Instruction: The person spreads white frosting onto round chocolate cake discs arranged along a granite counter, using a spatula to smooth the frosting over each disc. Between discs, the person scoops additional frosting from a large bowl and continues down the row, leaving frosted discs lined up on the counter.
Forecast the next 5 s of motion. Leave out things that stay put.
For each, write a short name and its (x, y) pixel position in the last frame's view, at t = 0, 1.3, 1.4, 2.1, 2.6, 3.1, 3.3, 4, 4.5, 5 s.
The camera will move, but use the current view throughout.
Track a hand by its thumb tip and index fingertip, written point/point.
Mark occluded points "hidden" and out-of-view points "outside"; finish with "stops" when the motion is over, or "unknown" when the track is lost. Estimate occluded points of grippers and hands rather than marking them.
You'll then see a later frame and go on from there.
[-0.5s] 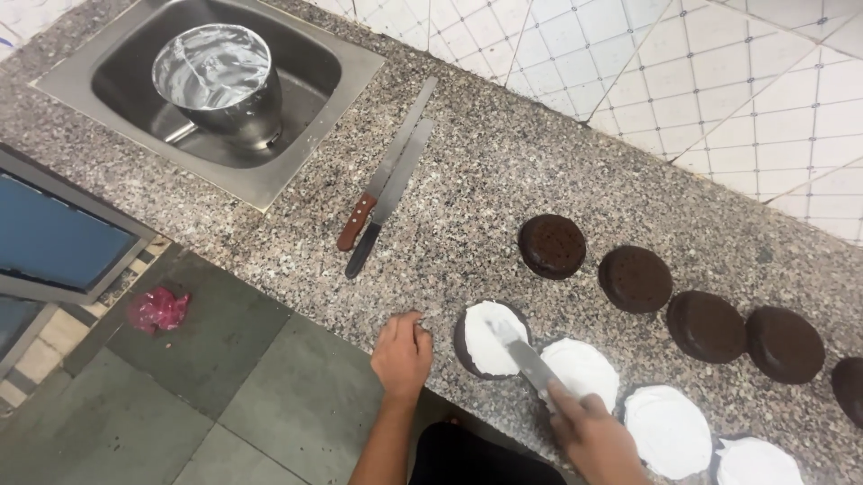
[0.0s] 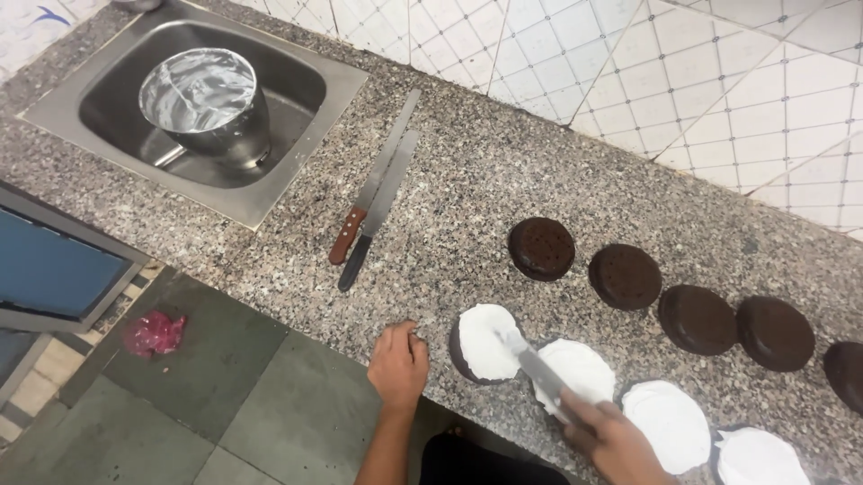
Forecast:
metal frosting spatula: (543, 379) (529, 413) (537, 407) (534, 425) (508, 429) (504, 428) (475, 429) (486, 435) (490, 412) (470, 414)
left hand: (413, 336)/(411, 323) (414, 336)/(414, 322) (414, 336)/(414, 322) (375, 314)/(376, 305) (368, 310)/(368, 301) (374, 320)/(376, 307) stops
right hand: (569, 428)/(564, 388) (559, 484)/(558, 441) outside/(558, 448) outside/(557, 466) outside/(531, 454) outside/(508, 465) outside/(477, 454) outside/(491, 471) (469, 477)/(493, 451) (463, 473)/(476, 435)

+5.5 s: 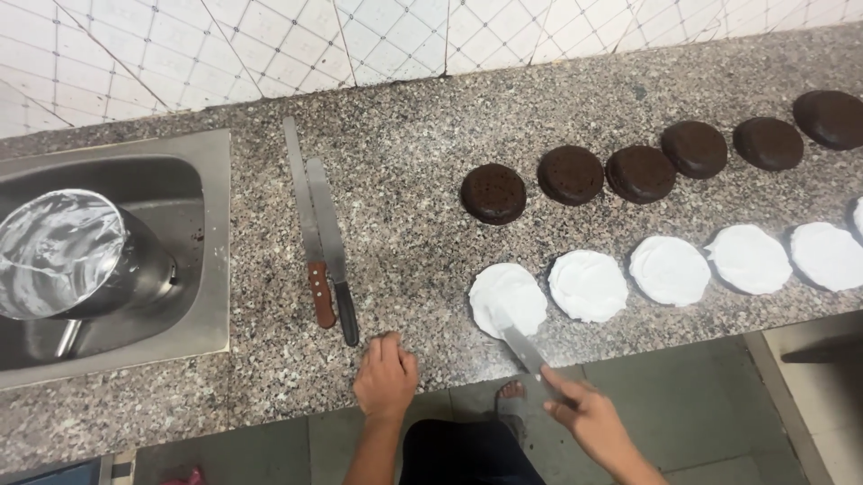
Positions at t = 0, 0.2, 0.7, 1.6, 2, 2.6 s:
metal frosting spatula: (529, 356) (551, 349) (547, 352) (537, 364) (523, 361) (521, 345)
right hand: (551, 406)/(550, 370) (572, 410)/(566, 369) (571, 404)/(562, 366) (559, 418)/(561, 379) (541, 412)/(536, 371) (538, 392)/(534, 351)

